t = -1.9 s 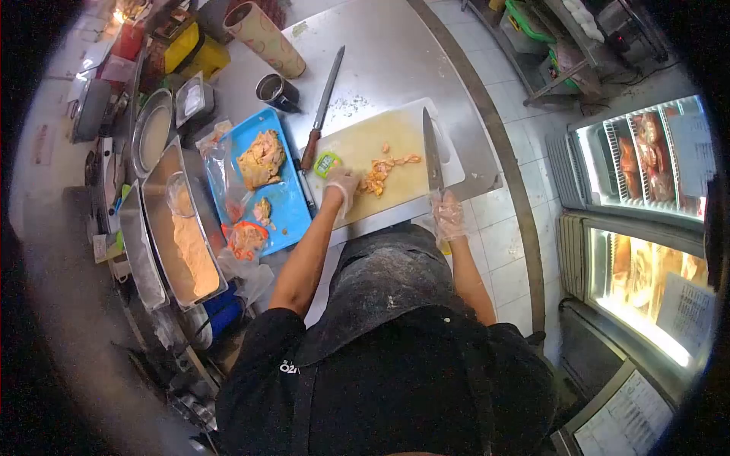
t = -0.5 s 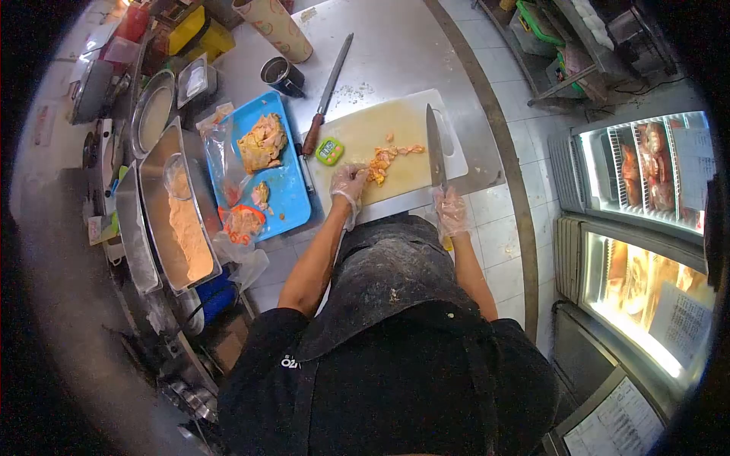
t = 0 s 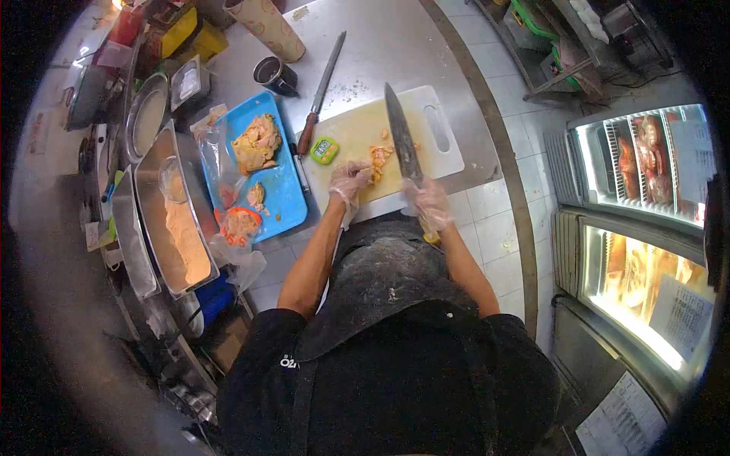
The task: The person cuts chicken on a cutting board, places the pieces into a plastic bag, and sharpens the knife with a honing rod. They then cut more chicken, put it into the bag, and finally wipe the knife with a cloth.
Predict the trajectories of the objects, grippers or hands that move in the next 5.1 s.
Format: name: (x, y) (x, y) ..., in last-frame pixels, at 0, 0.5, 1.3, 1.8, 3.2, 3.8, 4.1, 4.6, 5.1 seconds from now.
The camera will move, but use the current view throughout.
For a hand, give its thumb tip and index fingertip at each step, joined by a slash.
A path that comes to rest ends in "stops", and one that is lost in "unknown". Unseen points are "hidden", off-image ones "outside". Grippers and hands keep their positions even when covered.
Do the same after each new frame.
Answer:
chef's knife with yellow handle: (407, 157) (388, 145) (478, 157) (495, 181) (436, 162) (405, 159) (415, 158) (443, 151) (404, 169)
left hand: (374, 171)/(371, 170) (379, 173)/(369, 168) (371, 169)/(368, 164) (361, 172)/(357, 171) (367, 172)/(362, 172) (329, 161)/(340, 153) (317, 176)/(326, 169) (289, 264)/(286, 265) (387, 157)/(367, 138)
right hand: (410, 182)/(420, 183) (378, 166)/(383, 167) (480, 170)/(465, 172) (484, 194)/(478, 203) (431, 184)/(433, 191) (403, 187)/(407, 187) (416, 184)/(421, 188) (448, 174)/(451, 181) (413, 183)/(421, 193)

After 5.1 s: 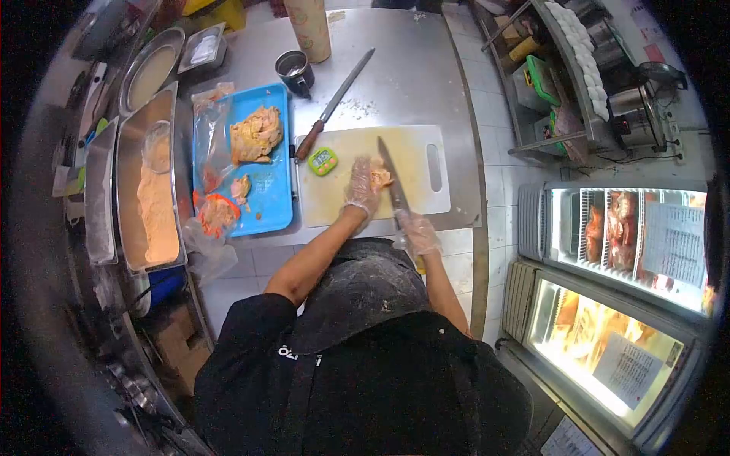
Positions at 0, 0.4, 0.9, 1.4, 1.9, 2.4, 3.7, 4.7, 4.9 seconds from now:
chef's knife with yellow handle: (398, 198) (379, 183) (397, 170) (378, 171) (327, 169) (353, 180) (378, 195) (395, 189) (392, 187)
pile of chopped chicken bits: (381, 177) (369, 177) (356, 175) (199, 231) hidden hidden hidden hidden hidden
small raw chicken piece: (241, 189) (241, 189) (241, 189) (241, 189) (241, 189) (241, 189) (237, 165) (375, 186) (370, 188)
clear plastic bag with orange rim: (213, 221) (213, 221) (213, 221) (213, 221) (214, 226) (223, 210) (213, 217) stops
left hand: (382, 183)/(368, 159) (355, 160)/(363, 149) (355, 168)/(359, 159) (172, 234)/(175, 221) (203, 219)/(201, 221) (225, 198)/(220, 203) (249, 163)/(260, 172) (368, 190)/(359, 186) (363, 201)/(351, 195)
right hand: (405, 214)/(407, 224) (386, 217)/(392, 212) (398, 206)/(404, 202) (384, 201)/(384, 198) (340, 194)/(342, 195) (359, 207)/(358, 209) (376, 221)/(378, 224) (407, 213)/(408, 212) (404, 212)/(409, 210)

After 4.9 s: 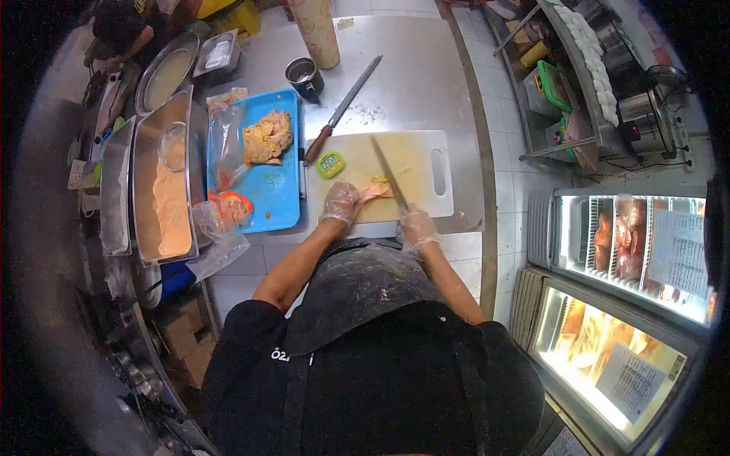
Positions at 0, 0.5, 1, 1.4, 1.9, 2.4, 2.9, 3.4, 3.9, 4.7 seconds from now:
chef's knife with yellow handle: (396, 190) (405, 187) (401, 202) (393, 180) (390, 185) (394, 208) (381, 176) (381, 186) (377, 194) (381, 183)
left hand: (367, 203)/(356, 197) (356, 202)/(351, 197) (391, 199)/(386, 191) (384, 195)/(380, 187) (383, 196)/(378, 189) (378, 194)/(372, 187) (375, 197)/(368, 190) (379, 199)/(373, 194) (372, 198)/(366, 192) (371, 197)/(364, 193)
right hand: (406, 215)/(412, 213) (409, 210)/(416, 213) (407, 230)/(414, 226) (400, 204)/(406, 203) (398, 211)/(406, 207) (403, 238)/(410, 228) (391, 202)/(398, 198) (389, 216)/(395, 214) (384, 224)/(394, 223) (386, 214)/(393, 211)

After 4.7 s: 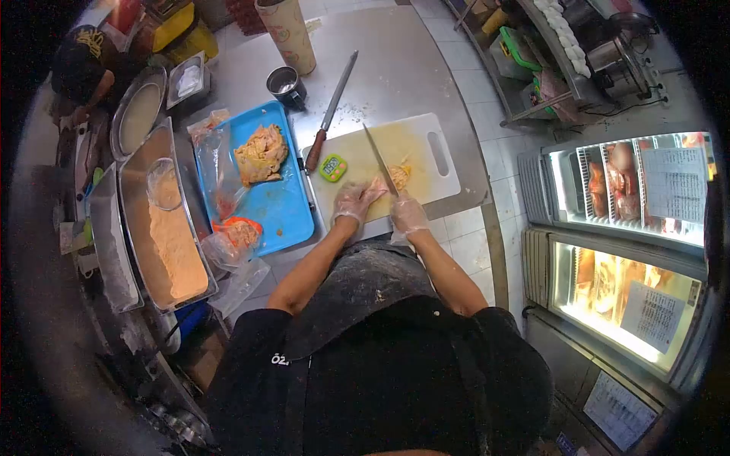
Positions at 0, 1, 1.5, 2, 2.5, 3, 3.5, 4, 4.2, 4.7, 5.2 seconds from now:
chef's knife with yellow handle: (387, 177) (385, 189) (383, 204) (371, 173) (376, 196) (374, 195) (384, 171) (364, 186) (363, 188) (357, 174) (395, 166)
left hand: (383, 193)/(373, 190) (377, 193)/(372, 189) (374, 197)/(372, 192) (374, 195)/(367, 192) (371, 197)/(365, 196) (368, 191)/(365, 190) (363, 194)/(358, 198) (360, 193)/(356, 196) stops
right hand: (398, 206)/(404, 202) (397, 216)/(404, 211) (392, 236)/(400, 232) (376, 191)/(382, 194) (384, 229)/(391, 223) (383, 220)/(388, 218) (386, 198)/(390, 198) (372, 217)/(380, 212) (368, 216)/(377, 215) (363, 200)/(368, 204) (396, 196)/(400, 188)

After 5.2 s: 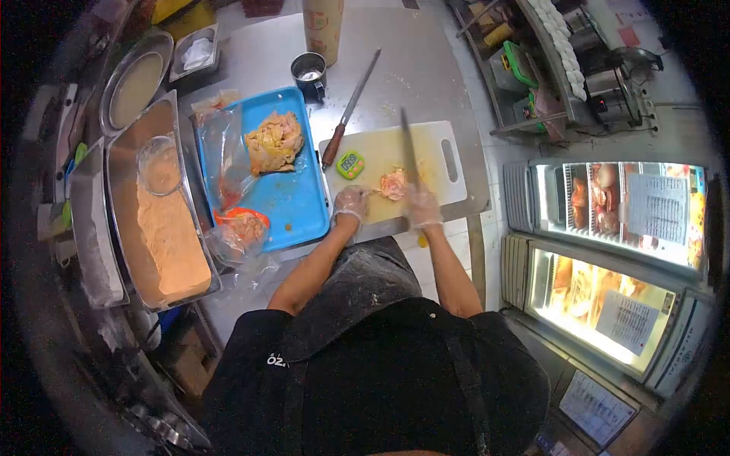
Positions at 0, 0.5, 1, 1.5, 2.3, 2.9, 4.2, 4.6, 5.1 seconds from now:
chef's knife with yellow handle: (412, 169) (397, 184) (408, 181) (440, 176) (438, 175) (442, 181) (435, 171) (438, 175) (442, 172)
small raw chicken piece: (394, 184) (389, 183) (398, 184) (398, 186) (393, 173) (334, 203) hidden hidden hidden
left hand: (371, 195)/(367, 196) (389, 187)/(378, 176) (400, 182)/(384, 162) (413, 187)/(409, 180) (404, 172)/(401, 173) (335, 188)/(338, 189) (247, 227)/(238, 224) (230, 193)/(227, 199) (286, 140)/(266, 138)
right hand: (411, 198)/(414, 191) (406, 209)/(409, 205) (422, 202)/(423, 198) (441, 192)/(445, 195) (440, 192)/(440, 195) (441, 194)/(443, 193) (437, 195)/(435, 189) (438, 193)/(439, 192) (440, 191)/(443, 191)

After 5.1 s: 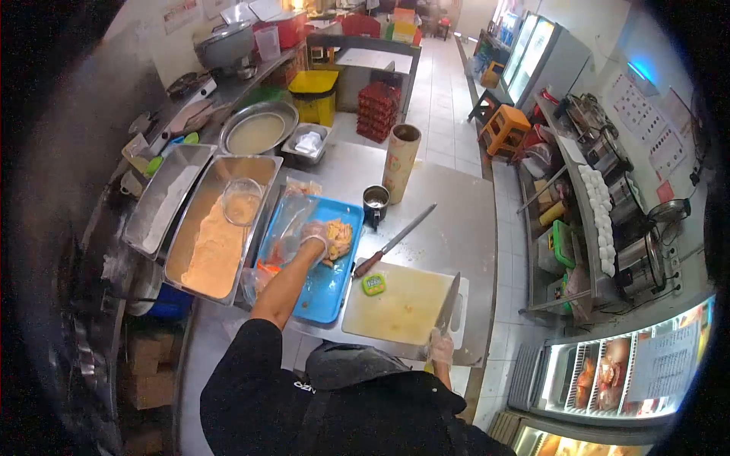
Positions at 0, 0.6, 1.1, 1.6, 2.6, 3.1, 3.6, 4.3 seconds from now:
chef's knife with yellow handle: (445, 316) (444, 317) (445, 319) (445, 318) (447, 324) (446, 325) (438, 316) (430, 328)
strip of raw chicken skin: hidden (318, 241) (312, 231) (345, 221) (405, 313) (405, 313) (411, 308) (417, 308)
green digital kitchen timer: (373, 284) (373, 284) (373, 284) (373, 284) (379, 279) (418, 241) stops
left hand: (337, 240)/(325, 232) (325, 231)/(318, 233) (315, 203)/(307, 207) (353, 204)/(354, 201) (384, 278)/(376, 270) (422, 246)/(416, 239) (407, 314)/(404, 309) (423, 309)/(418, 304)
right hand: (437, 330)/(441, 334) (435, 333)/(438, 335) (438, 332)/(441, 334) (437, 330)/(439, 337) (442, 337)/(443, 345) (439, 343)/(439, 350) (437, 336)/(441, 338) (428, 353)/(433, 349)

